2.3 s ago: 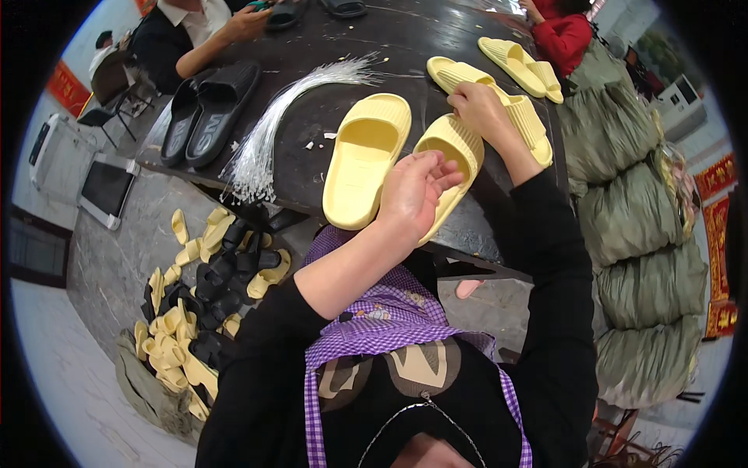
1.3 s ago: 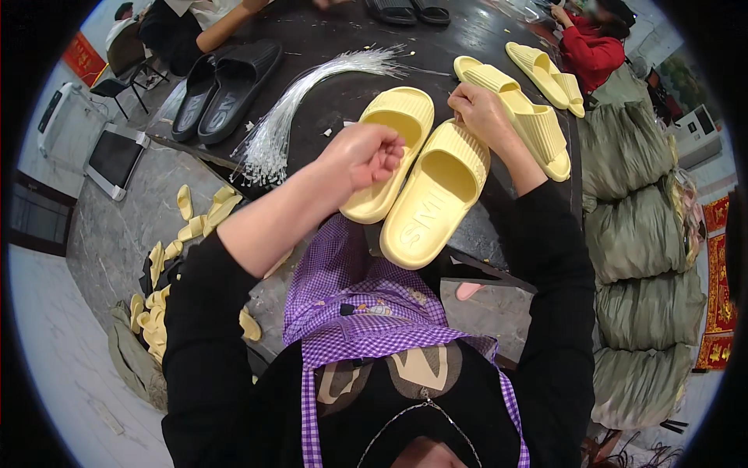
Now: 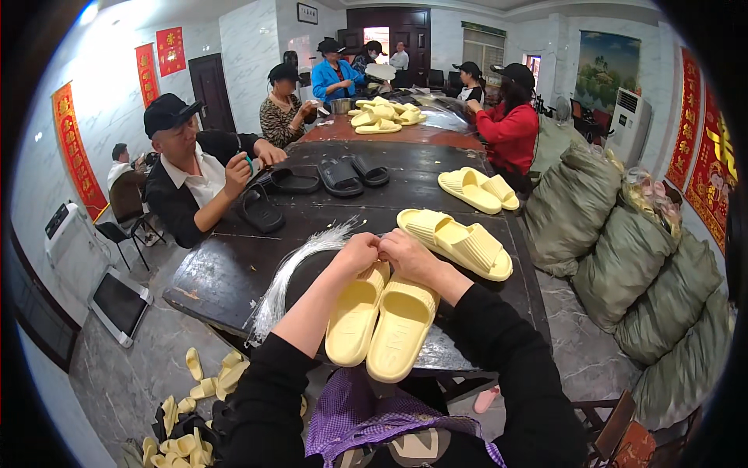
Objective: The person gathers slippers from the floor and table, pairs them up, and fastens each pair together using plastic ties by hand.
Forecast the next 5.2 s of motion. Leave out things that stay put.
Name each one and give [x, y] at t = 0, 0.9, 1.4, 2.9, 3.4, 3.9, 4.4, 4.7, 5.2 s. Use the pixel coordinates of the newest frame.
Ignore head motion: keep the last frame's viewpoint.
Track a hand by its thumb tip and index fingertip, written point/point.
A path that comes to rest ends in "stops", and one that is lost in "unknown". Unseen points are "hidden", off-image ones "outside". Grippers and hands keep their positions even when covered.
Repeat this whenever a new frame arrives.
yellow slipper: [355, 309] [355, 309] [355, 309] [355, 309] [355, 309] [355, 309] [355, 309] [355, 309] [341, 268]
yellow slipper: [402, 324] [402, 324] [402, 324] [402, 324] [402, 324] [402, 324] [402, 324] [402, 324] [375, 296]
thin white plastic tie: [381, 242] [395, 249] [394, 251] [392, 256] [395, 256] [395, 258] [394, 257] hidden hidden
left hand: [378, 249]/[381, 247] [390, 251]/[390, 250] [389, 248]/[391, 249] [391, 255]/[392, 258] [392, 257]/[393, 258] [394, 259]/[394, 258] [395, 258]/[396, 260] [371, 258]/[362, 245] [349, 267]/[353, 250]

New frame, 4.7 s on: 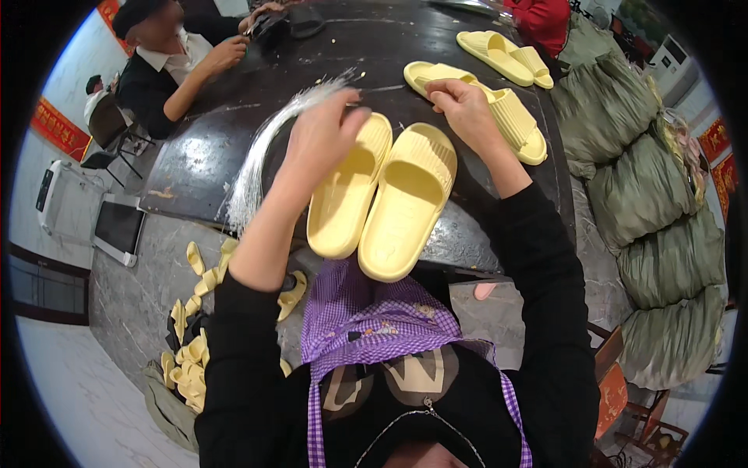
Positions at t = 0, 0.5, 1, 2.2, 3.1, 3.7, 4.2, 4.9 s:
yellow slipper: [349, 187] [322, 130] [202, 143] stops
yellow slipper: [407, 201] [371, 165] [234, 129] [242, 121] stops
yellow slipper: [512, 122] [512, 122] [501, 130] [377, 191] [381, 200] stops
yellow slipper: [435, 77] [435, 77] [435, 77] [480, 129] [460, 157] stops
left hand: [367, 116]/[355, 100] [338, 128]/[342, 108] [209, 100]/[203, 80] [316, 163]/[332, 149] [278, 119]/[270, 120] [276, 120]/[271, 120] [286, 123]/[281, 122] [267, 143]/[265, 143]
right hand: [435, 95]/[429, 89] [515, 70]/[509, 61] [504, 105]/[499, 100] [499, 122]/[485, 85] [479, 134]/[466, 110] [428, 105]/[418, 92] [314, 111]/[317, 105] [407, 49]/[414, 58]

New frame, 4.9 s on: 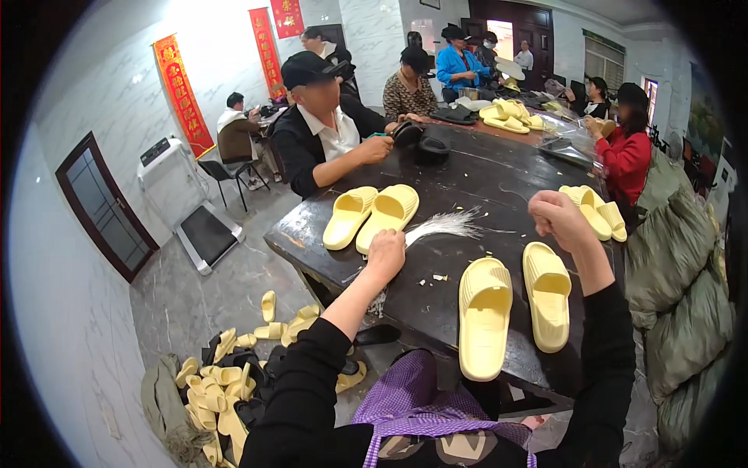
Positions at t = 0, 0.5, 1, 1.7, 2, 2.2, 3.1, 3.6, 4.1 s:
yellow slipper: [547, 295] [547, 295] [547, 295] [547, 295] [547, 295] [547, 295] [551, 303] [556, 306] [547, 318]
thin white plastic tie: [512, 193] [519, 184] [517, 255] [525, 302] [537, 315] [539, 315] hidden hidden hidden
left hand: [403, 243]/[400, 242] [407, 231]/[405, 222] [498, 268]/[501, 259] [505, 321]/[500, 331] [523, 334]/[521, 338] [532, 332]/[528, 335] [561, 352]/[553, 350] [566, 328]/[563, 328] [550, 305]/[552, 301]
right hand: [530, 207]/[532, 215] [571, 214]/[572, 221] [538, 257]/[539, 261] [578, 256]/[573, 260] [585, 271]/[580, 273] [575, 261]/[571, 262] [560, 262]/[557, 261] [569, 267]/[566, 267] [559, 269]/[556, 271]

